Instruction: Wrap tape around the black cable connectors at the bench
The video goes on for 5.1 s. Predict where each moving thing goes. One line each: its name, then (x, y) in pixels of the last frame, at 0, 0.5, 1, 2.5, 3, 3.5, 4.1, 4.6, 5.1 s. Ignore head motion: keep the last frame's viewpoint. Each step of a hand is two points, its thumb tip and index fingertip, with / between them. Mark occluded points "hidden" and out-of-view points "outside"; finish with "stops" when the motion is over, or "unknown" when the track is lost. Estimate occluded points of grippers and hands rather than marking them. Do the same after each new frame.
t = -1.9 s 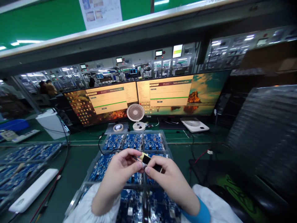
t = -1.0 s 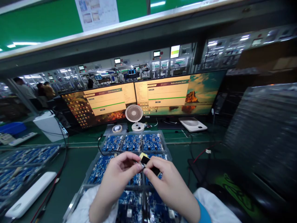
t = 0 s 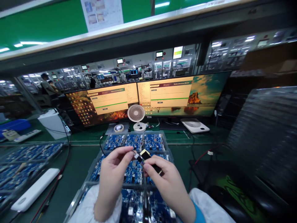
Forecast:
black cable with white connector: (139, 158) (142, 161) (137, 159) (140, 168) (137, 171) (134, 167) (138, 165) stops
black tape strip: (152, 163) (152, 162) (152, 162) (150, 163) (147, 172) (159, 158) (153, 159) stops
yellow backing paper: (147, 155) (147, 155) (146, 154) (146, 163) (143, 173) (144, 172) (149, 186) (141, 189) (140, 195)
left hand: (132, 151)/(132, 147) (140, 158)/(139, 155) (136, 152)/(137, 149) (149, 165)/(149, 168) (146, 160)/(144, 169) (146, 158)/(141, 171) (148, 165)/(149, 156) (147, 163)/(148, 163) (148, 163)/(147, 168)
right hand: (144, 162)/(142, 172) (144, 162)/(144, 173) (149, 160)/(151, 164) (153, 156)/(149, 156) (153, 161)/(149, 164) (163, 154)/(160, 156) (151, 162)/(159, 154) (151, 159)/(156, 153) (155, 158)/(160, 146)

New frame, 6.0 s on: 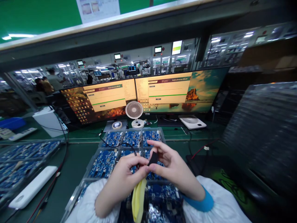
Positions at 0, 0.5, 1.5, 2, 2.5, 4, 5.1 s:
black cable with white connector: (138, 166) (138, 166) (136, 163) (139, 161) (133, 157) (140, 156) (141, 158)
black tape strip: (153, 159) (154, 163) (156, 154) (179, 132) (165, 145) (150, 156) (150, 147)
yellow backing paper: (139, 199) (138, 200) (138, 190) (148, 184) (158, 191) stops
left hand: (149, 165)/(150, 169) (149, 168)/(151, 169) (145, 164)/(149, 162) (142, 157)/(146, 152) (133, 146)/(131, 147) (140, 158)/(140, 149) (136, 158)/(139, 159)
right hand: (148, 165)/(147, 142) (153, 164)/(149, 142) (164, 149)/(159, 150) (179, 141)/(180, 130) (172, 145)/(168, 147) (147, 152)/(149, 153) (147, 159)/(153, 149)

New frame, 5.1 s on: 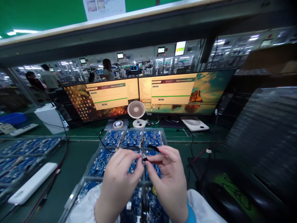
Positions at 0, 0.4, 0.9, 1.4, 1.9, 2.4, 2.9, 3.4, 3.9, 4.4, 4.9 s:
black cable with white connector: (144, 159) (142, 162) (144, 160) (142, 161) (143, 161) (141, 160) (138, 158) (140, 158) (142, 158) (142, 159) (144, 161)
black tape strip: (154, 148) (152, 152) (158, 148) (155, 149) (155, 149) (154, 148) (159, 145) (156, 156) (158, 154) (154, 158) (152, 160)
left hand: (139, 158)/(142, 160) (136, 160)/(138, 165) (136, 158)/(139, 166) (137, 158)/(137, 165) (137, 160)/(136, 165) (127, 151)/(132, 154) (137, 154)/(141, 152) (140, 161)/(144, 149) (140, 159)/(145, 150) (136, 157)/(147, 153) (135, 161)/(151, 153)
right hand: (150, 161)/(157, 150) (151, 167)/(152, 154) (147, 160)/(159, 144) (145, 163)/(157, 148) (148, 162)/(156, 150) (143, 161)/(157, 144) (153, 154)/(159, 146) (153, 156)/(155, 153) (156, 151)/(159, 147) (151, 155)/(155, 152) (149, 159)/(153, 154)

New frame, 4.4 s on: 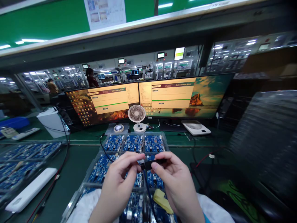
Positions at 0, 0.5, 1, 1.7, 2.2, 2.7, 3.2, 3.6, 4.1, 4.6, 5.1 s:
black cable with white connector: (142, 165) (144, 167) (144, 168) (144, 169) (145, 170) (146, 170) (145, 169) (145, 167) (145, 167) (146, 170) (146, 171)
black tape strip: (155, 164) (153, 165) (152, 167) (151, 168) (151, 168) (152, 167) (151, 168) (146, 173) (153, 168) stops
left hand: (136, 163)/(147, 158) (135, 167)/(151, 159) (133, 169)/(151, 160) (134, 169)/(151, 161) (137, 168)/(152, 162) (145, 167)/(152, 164) (143, 167)/(150, 162) (140, 165)/(148, 159) (136, 163)/(148, 162) (136, 166)/(151, 163) (135, 168)/(152, 165)
right hand: (151, 161)/(155, 157) (149, 164)/(153, 160) (148, 166)/(152, 162) (148, 166)/(152, 164) (147, 166)/(152, 164) (147, 166)/(151, 165) (148, 166)/(150, 168) (150, 187)/(137, 189) (151, 166)/(154, 163) stops

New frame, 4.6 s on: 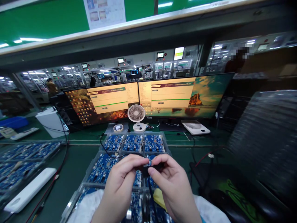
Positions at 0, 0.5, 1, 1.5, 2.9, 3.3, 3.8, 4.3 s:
left hand: (135, 166)/(151, 162) (135, 168)/(151, 165) (135, 168)/(152, 164) (142, 165)/(153, 163) (142, 167)/(149, 166) (142, 167)/(149, 164) (144, 171)/(149, 165) (141, 168)/(148, 163)

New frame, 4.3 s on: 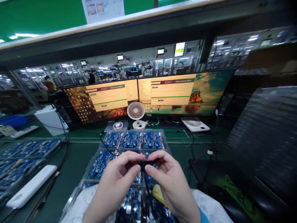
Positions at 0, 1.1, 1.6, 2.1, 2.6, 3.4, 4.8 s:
black cable with white connector: (143, 167) (144, 174) (140, 185) (143, 169) (142, 175) (142, 163) (143, 164)
black tape strip: (148, 164) (146, 170) (144, 180) (148, 167) (147, 172) (149, 165) (151, 162)
left hand: (141, 165)/(148, 159) (146, 176)/(146, 169) (138, 173)/(143, 183) (138, 163)/(141, 155) (145, 172)/(137, 171) (141, 162)/(138, 161) (142, 164)/(140, 165)
right hand: (144, 165)/(151, 160) (143, 176)/(151, 164) (138, 198)/(147, 172) (142, 170)/(150, 164) (140, 183)/(150, 166) (147, 165)/(143, 167) (146, 162)/(146, 159)

